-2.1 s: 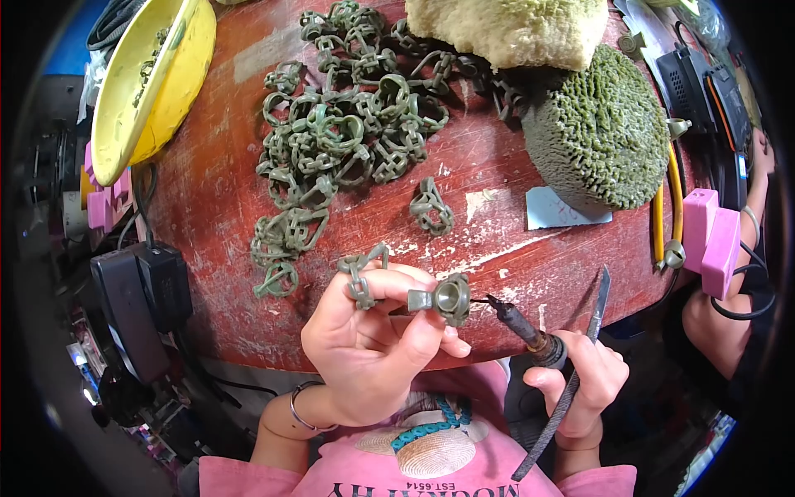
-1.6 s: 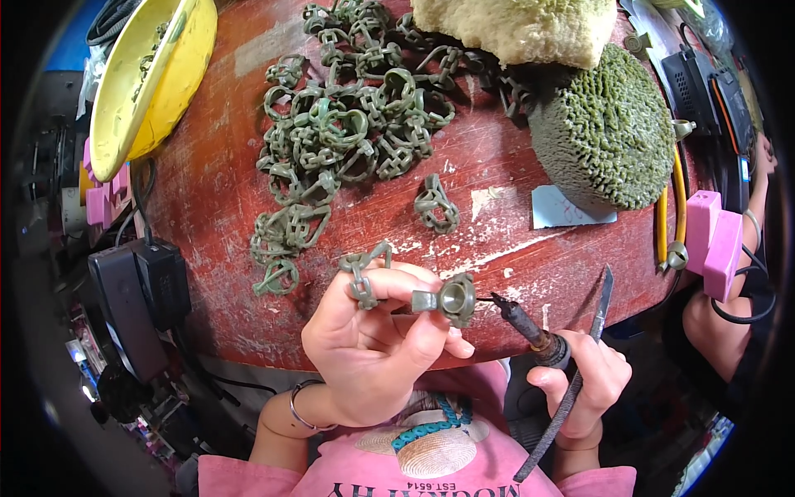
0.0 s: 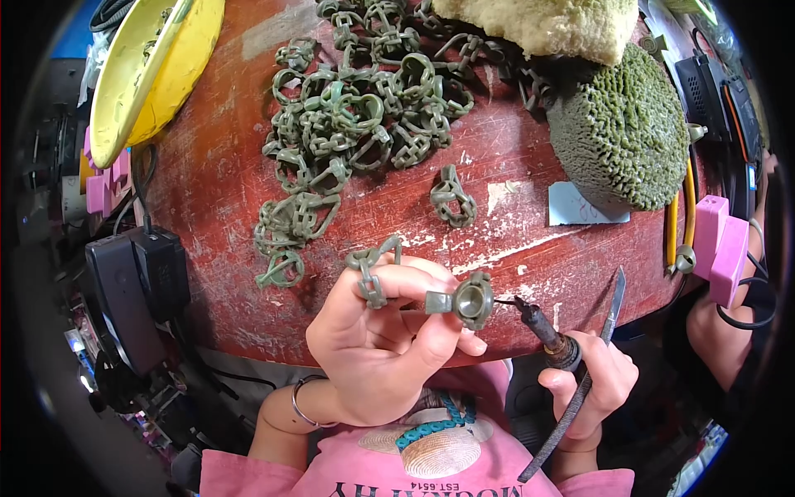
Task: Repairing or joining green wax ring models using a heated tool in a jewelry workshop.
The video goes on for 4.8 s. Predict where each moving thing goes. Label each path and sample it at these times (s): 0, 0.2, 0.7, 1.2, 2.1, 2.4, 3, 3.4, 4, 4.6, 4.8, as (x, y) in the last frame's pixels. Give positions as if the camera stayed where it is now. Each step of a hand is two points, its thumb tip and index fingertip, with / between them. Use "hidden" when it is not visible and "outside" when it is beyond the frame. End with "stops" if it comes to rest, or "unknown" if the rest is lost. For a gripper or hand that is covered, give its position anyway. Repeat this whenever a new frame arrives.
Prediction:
soldering iron: hidden (554, 340) (555, 339) (570, 341) (570, 337) (571, 330) (518, 269) (486, 182) (623, 308) (640, 358) (644, 358)
scalpel with wrapped handle: hidden (587, 379) (588, 380) (592, 379) (592, 376) (591, 377) (540, 355) (514, 302) (578, 384) (586, 403) (589, 403)
green wax ring model: (466, 301) (467, 300) (466, 298) (467, 296) (475, 302) (477, 314) (418, 324) (362, 324) (372, 363) (380, 383) (389, 386)
green wax ring model: (371, 270) (372, 269) (371, 268) (373, 268) (403, 239) (410, 268) (355, 268) (329, 258) (389, 299) (375, 325) (380, 337)
green wax ring model: (452, 198) (452, 198) (452, 198) (452, 198) (452, 198) (452, 198) (452, 198) (454, 227) (494, 354) (497, 364) (505, 364)
left hand: (443, 304)/(425, 276) (443, 304)/(424, 275) (444, 304)/(423, 275) (447, 305)/(423, 274) (451, 316)/(439, 242) (449, 316)/(458, 264) (376, 301)/(404, 280) (304, 273)/(369, 271) (451, 353)/(461, 332) (456, 366)/(456, 339) (462, 370)/(461, 351)

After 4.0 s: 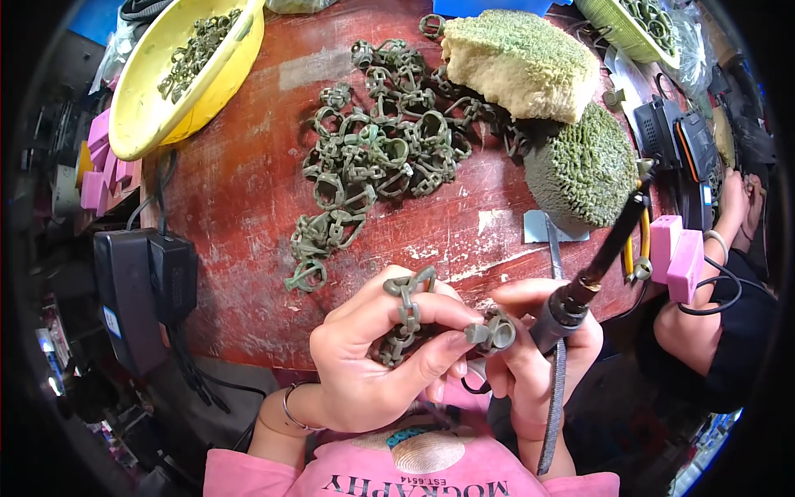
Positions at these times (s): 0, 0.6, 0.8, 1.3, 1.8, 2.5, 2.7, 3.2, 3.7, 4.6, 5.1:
soldering iron: (584, 288) (603, 321) (606, 323) (596, 320) (681, 233) (614, 90) stops
scalpel with wrapped handle: (559, 354) (568, 366) (571, 367) (570, 364) (663, 342) (632, 153) (622, 354) (589, 344) (600, 374) (632, 369) (610, 375)
green wax ring model: (395, 347) (402, 363) (411, 364) (427, 376) (437, 337) (414, 337) (414, 344) (430, 340) (442, 380) (444, 366) (443, 360)
green wax ring model: (409, 293) (397, 315) (402, 323) (432, 335) (452, 285) (426, 278) (422, 289) (455, 282) (459, 330) (463, 310) (441, 306)
green wax ring model: (492, 332) (495, 338) (502, 338) (514, 340) (506, 322) (492, 325) (492, 331) (518, 330) (534, 358) (523, 353) (510, 343)
left hand: (458, 335)/(466, 316) (461, 348)/(464, 320) (467, 349)/(468, 329) (481, 365)/(500, 327) (498, 336)/(502, 300) (482, 341)/(491, 289) (485, 349)/(490, 297) (503, 363)/(504, 306) (507, 370)/(518, 331) (521, 381)/(526, 322) (510, 363)/(496, 329)
right hand: (497, 323)/(504, 292) (506, 349)/(514, 328) (503, 356)/(513, 328) (507, 358)/(517, 330) (651, 267)/(630, 256) (636, 104)/(643, 90) (557, 300)/(566, 287) (523, 343)/(523, 312) (513, 383)/(557, 335) (663, 410)/(637, 288) (596, 381)/(587, 346)

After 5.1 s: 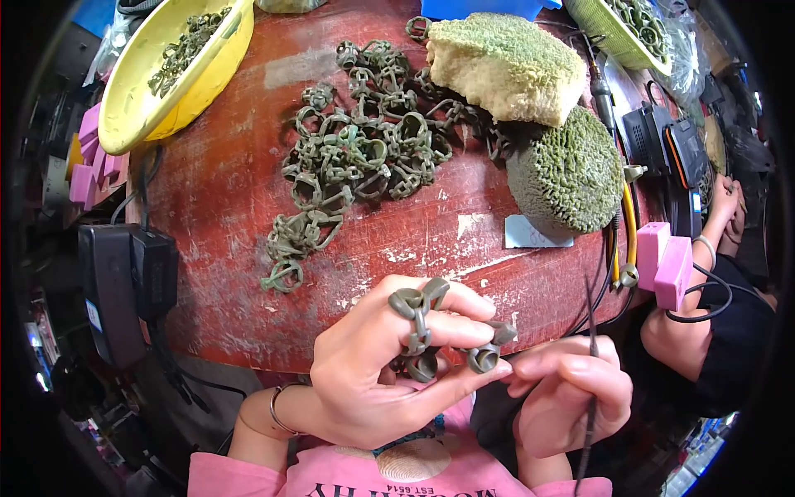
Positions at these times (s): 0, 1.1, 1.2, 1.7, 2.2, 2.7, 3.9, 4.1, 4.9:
scalpel with wrapped handle: (593, 385) (569, 354) (559, 351) (564, 353) (566, 358) (582, 377) (579, 380) (574, 384) (592, 379)
green wax ring model: (419, 365) (421, 338) (419, 336) (430, 345) (432, 353) (442, 364) (444, 363) (441, 361) (446, 365)
green wax ring model: (417, 309) (443, 281) (442, 280) (459, 291) (461, 303) (477, 316) (479, 312) (476, 311) (471, 320)
green wax ring model: (488, 349) (486, 311) (482, 310) (493, 326) (494, 338) (503, 355) (504, 351) (502, 350) (516, 351)
left hand: (489, 370)/(473, 335) (489, 342)/(491, 280) (481, 339)/(490, 276) (492, 358)/(506, 298) (499, 376)/(501, 313) (504, 393)/(517, 324) (505, 391)/(516, 321) (503, 386)/(513, 321) (517, 382)/(525, 319)
right hand: (578, 391)/(569, 355) (512, 359)/(521, 333) (491, 360)/(503, 337) (482, 355)/(511, 347) (483, 363)/(523, 376) (494, 378)/(533, 405) (498, 375)/(523, 405) (503, 368)/(509, 398) (532, 354)/(558, 385)

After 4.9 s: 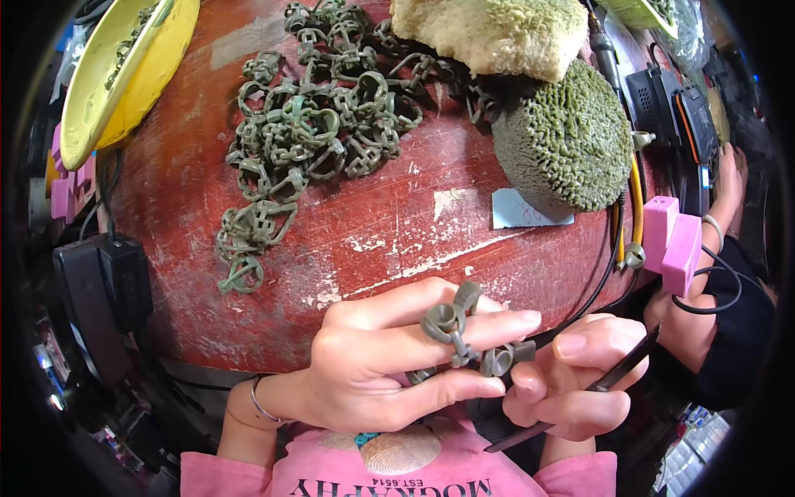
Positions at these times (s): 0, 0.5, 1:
scalpel with wrapped handle: (590, 391) (583, 380) (572, 374)
left hand: (504, 395)/(514, 322) (501, 384)/(506, 319) (499, 377)/(502, 329)
right hand: (523, 359)/(551, 396) (493, 356)/(532, 391) (485, 360)/(533, 349)

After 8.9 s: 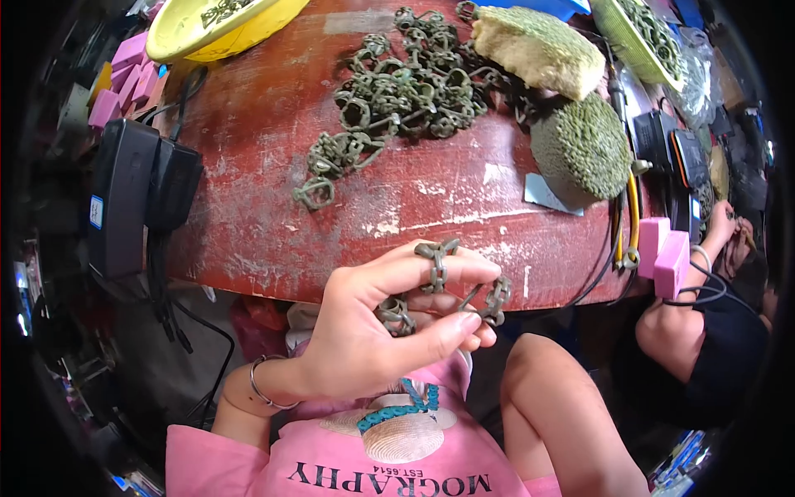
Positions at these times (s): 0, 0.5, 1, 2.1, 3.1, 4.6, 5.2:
scalpel with wrapped handle: hidden hidden hidden (568, 288) (566, 296) (578, 336) (578, 335)
green wax ring model: (395, 317) (391, 336) (404, 335) (382, 277) (386, 284) (389, 305) (393, 315)
green wax ring model: (436, 261) (431, 274) (429, 288) (410, 220) (420, 230) (428, 238) (434, 245)
green wax ring model: (489, 302) (490, 324) (498, 303) (472, 284) (473, 295) (487, 305) (494, 315)
left hand: (465, 320)/(488, 277) (470, 346)/(482, 289) (483, 328)/(494, 273) (461, 325)/(474, 236) (461, 329)/(482, 254) (473, 345)/(475, 238) (481, 354)/(483, 237)

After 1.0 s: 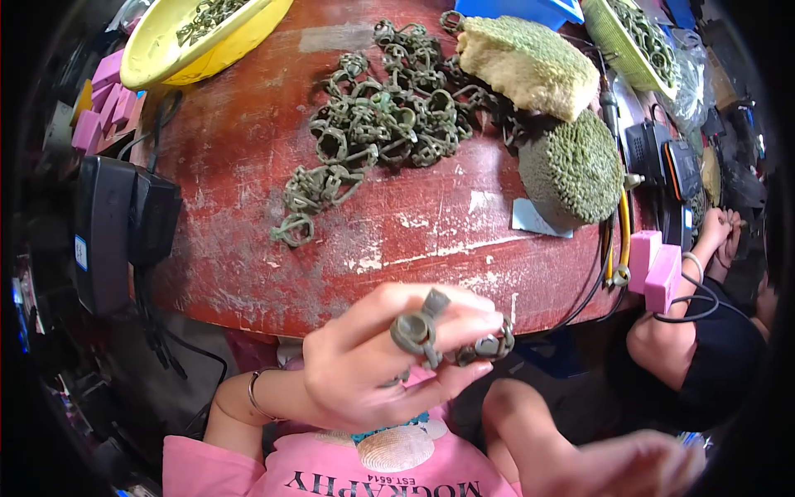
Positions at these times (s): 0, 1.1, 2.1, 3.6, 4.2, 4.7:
scalpel with wrapped handle: hidden (559, 326) (557, 333) (567, 375) stops
green wax ring model: (395, 376) (372, 324) (375, 332) (380, 345) (384, 357) (383, 354)
green wax ring model: (419, 331) (398, 263) (409, 273) (417, 277) (424, 284) (424, 284)
green wax ring model: (488, 344) (462, 328) (463, 339) (477, 344) (484, 355) (485, 354)
left hand: (473, 365)/(485, 319) (452, 367)/(464, 280) (451, 372)/(472, 297) (464, 382)/(465, 275) (471, 390)/(473, 275) (475, 385)/(476, 275)

